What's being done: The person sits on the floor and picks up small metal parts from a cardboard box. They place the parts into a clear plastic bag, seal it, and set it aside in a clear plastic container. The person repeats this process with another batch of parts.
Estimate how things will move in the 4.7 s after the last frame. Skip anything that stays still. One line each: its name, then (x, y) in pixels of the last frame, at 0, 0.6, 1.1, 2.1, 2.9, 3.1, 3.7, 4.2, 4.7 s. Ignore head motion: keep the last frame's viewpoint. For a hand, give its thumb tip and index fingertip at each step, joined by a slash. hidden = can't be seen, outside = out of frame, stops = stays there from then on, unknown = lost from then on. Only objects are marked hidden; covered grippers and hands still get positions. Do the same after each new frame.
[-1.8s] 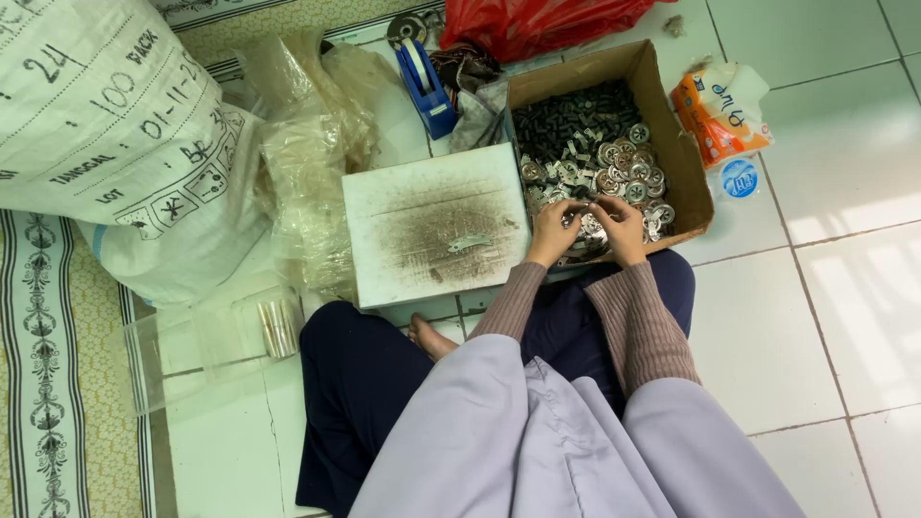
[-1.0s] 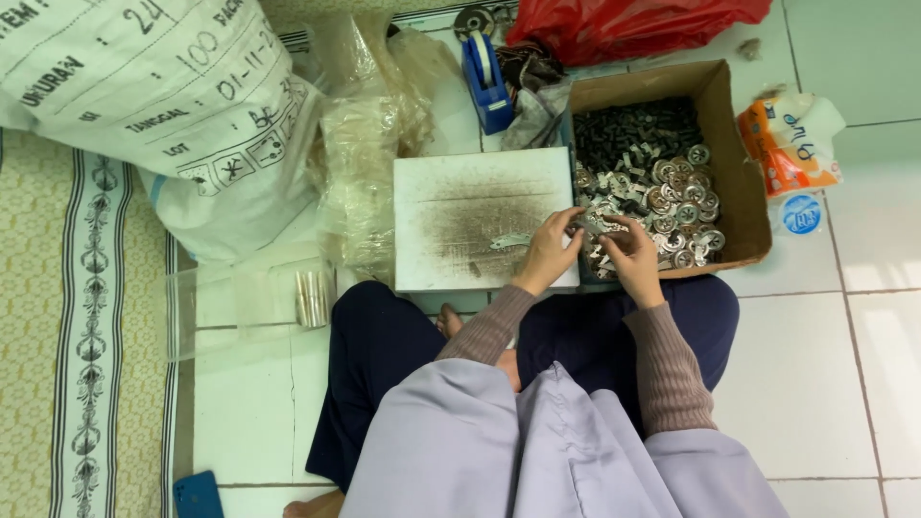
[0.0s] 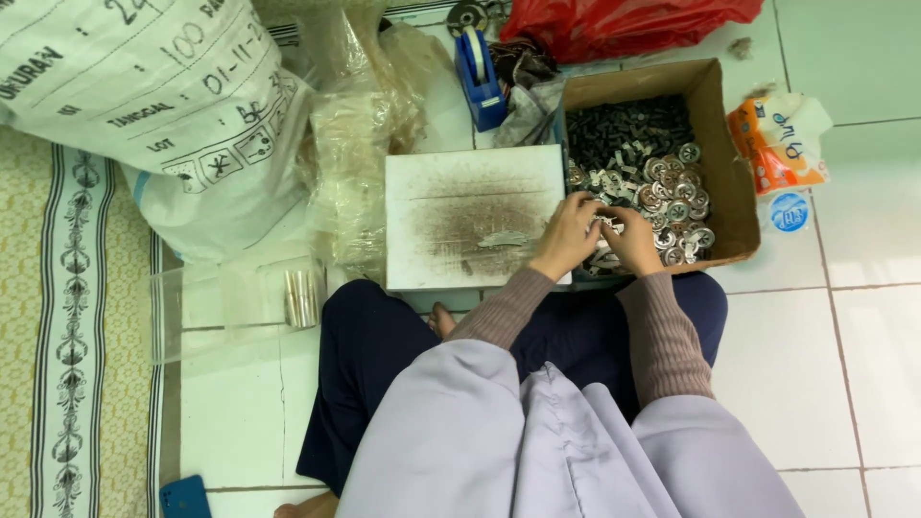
flat silver metal piece: hidden hidden (625, 213) (627, 223) (496, 243) (498, 241) hidden hidden hidden
left hand: (599, 223)/(604, 208) (594, 243)/(598, 237) (621, 210)/(617, 224) (623, 238)/(624, 214) (486, 247)/(483, 243) (486, 249)/(481, 237) (625, 227)/(633, 202) (593, 245)/(597, 238) (615, 226)/(611, 218)
right hand: (602, 221)/(599, 209) (607, 249)/(607, 237) (630, 214)/(630, 205) (625, 225)/(626, 217) (510, 244)/(510, 240) (513, 248)/(515, 236) (620, 227)/(633, 214) (608, 254)/(607, 246) (623, 221)/(626, 216)

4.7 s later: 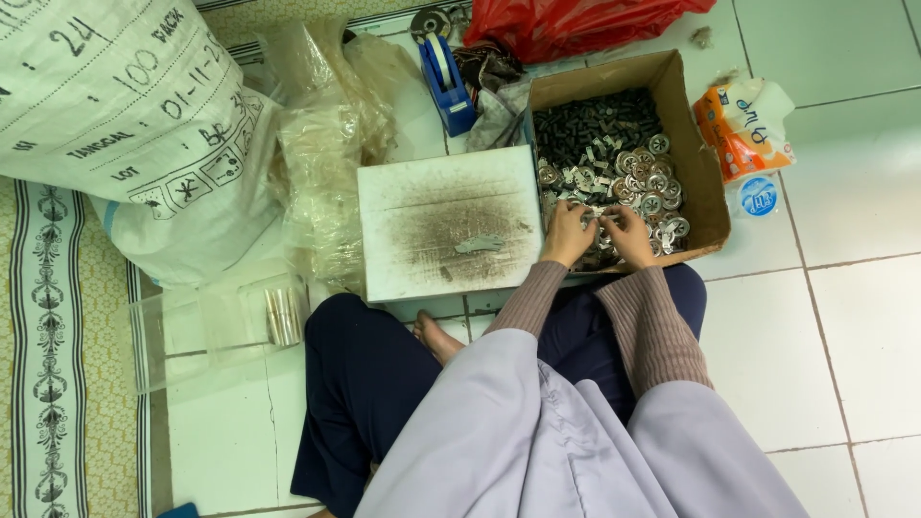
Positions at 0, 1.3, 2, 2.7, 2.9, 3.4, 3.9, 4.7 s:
flat silver metal piece: (599, 214) (581, 214) (512, 235) stops
left hand: (593, 221)/(588, 213) (564, 219)/(565, 206) (500, 245)/(498, 235) (574, 234)/(574, 205) (571, 234)/(569, 215) (576, 229)/(574, 210) (591, 208)/(594, 199) (586, 198)/(585, 194)
right hand: (601, 216)/(604, 210) (594, 222)/(598, 211) (528, 240)/(523, 236) (579, 242)/(590, 207) (585, 236)/(590, 206) (596, 211)/(601, 201) stops

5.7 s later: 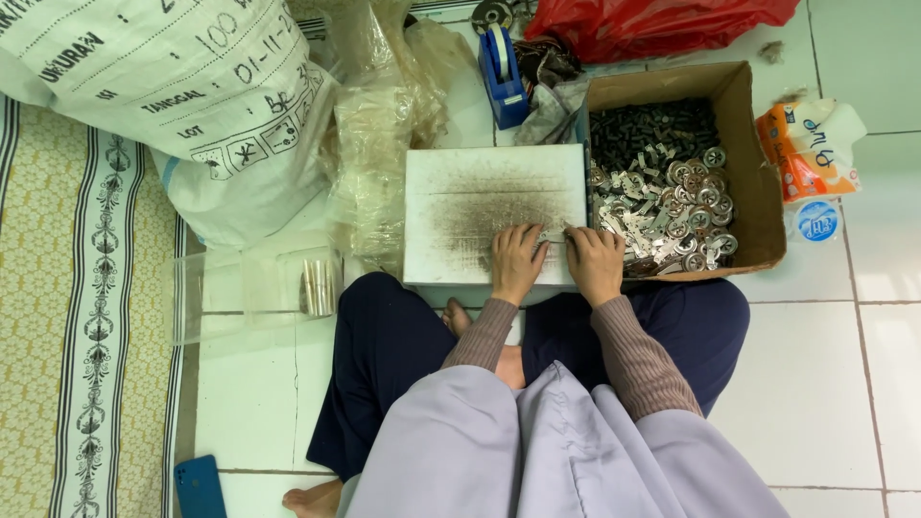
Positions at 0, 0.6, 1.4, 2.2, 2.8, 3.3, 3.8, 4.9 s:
flat silver metal piece: hidden hidden hidden (655, 218) (637, 226) (563, 234) (563, 235) hidden
left hand: (547, 241)/(541, 226) (522, 241)/(527, 229) (623, 249)/(619, 236) (646, 217)/(646, 215) (629, 230)/(631, 212) (550, 236)/(549, 231) (558, 236)/(556, 225) (620, 235)/(624, 236)
right hand: (571, 238)/(568, 231) (564, 248)/(567, 233) (626, 258)/(634, 230) (670, 220)/(668, 207) (648, 229)/(658, 223) (575, 240)/(572, 230) (587, 232)/(591, 219) (628, 242)/(633, 237)

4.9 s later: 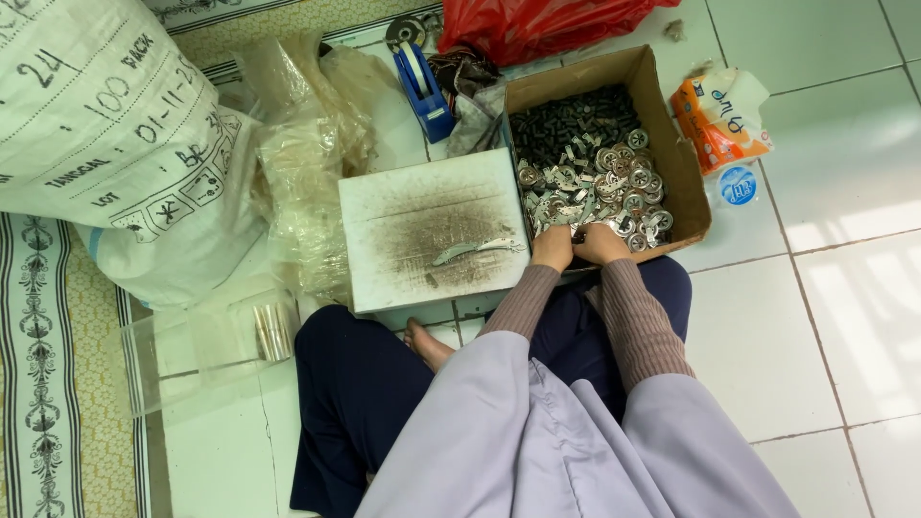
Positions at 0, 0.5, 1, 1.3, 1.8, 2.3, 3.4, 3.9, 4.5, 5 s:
flat silver metal piece: hidden (586, 211) (586, 215) (585, 224) (505, 255) (490, 249) hidden hidden hidden hidden
left hand: (562, 240)/(567, 241) (580, 217)/(573, 208) (578, 228)/(585, 220) (575, 229)/(582, 220) (500, 263)/(495, 252) (484, 257)/(477, 249) (563, 248)/(561, 248) (559, 244)/(563, 240) (565, 215)/(565, 209) (573, 216)/(569, 210)
right hand: (569, 248)/(574, 241) (602, 209)/(604, 203) (588, 214)/(591, 202) (586, 222)/(588, 214) (516, 259)/(512, 254) (506, 254)/(500, 246) (567, 259)/(574, 237) (569, 248)/(568, 244) (599, 213)/(596, 206) (585, 219)/(587, 213)

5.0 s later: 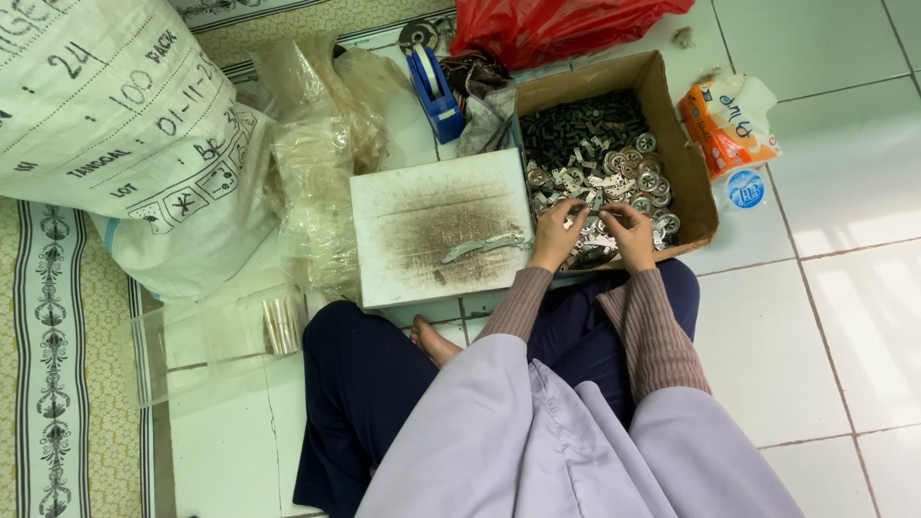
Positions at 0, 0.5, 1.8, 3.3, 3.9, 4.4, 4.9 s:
small clear plastic bag: hidden hidden hidden (323, 247) (310, 261) (371, 249) (399, 242)
flat silver metal piece: (594, 210) (594, 215) (484, 243) hidden hidden hidden hidden
left hand: (588, 208)/(584, 203) (589, 220)/(591, 212) (470, 252)/(470, 240) (340, 265)/(328, 265) (300, 272)/(301, 265) (364, 278)/(358, 276) (428, 289)/(412, 272)
right hand: (599, 212)/(601, 206) (598, 215)/(599, 206) (503, 251)/(491, 241) (332, 261)/(325, 249) (313, 266)/(309, 245) (401, 260)/(401, 259) (422, 290)/(413, 266)

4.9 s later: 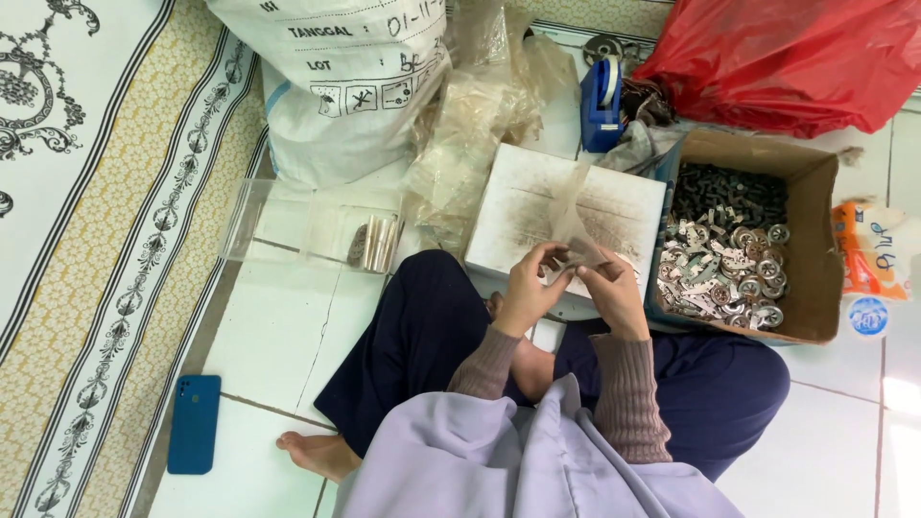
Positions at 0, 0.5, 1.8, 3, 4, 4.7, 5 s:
stack of flat metal plates: hidden hidden (583, 249) (586, 228) (631, 222) (619, 227) (667, 227)
small clear plastic bag: (571, 216) (573, 227) (498, 207) (507, 250) (539, 207) (553, 226) (534, 213)
left hand: (575, 269)/(568, 248) (584, 273)/(571, 261) (525, 213)/(525, 207) (559, 246)/(558, 238) (555, 209)/(553, 202) (571, 226)/(570, 222) (491, 195)/(490, 189)
right hand: (572, 267)/(572, 242) (584, 265)/(589, 254) (570, 258)/(573, 244) (590, 221)/(600, 211) (644, 218)/(647, 217) (619, 225)/(627, 214) (676, 228)/(678, 223)

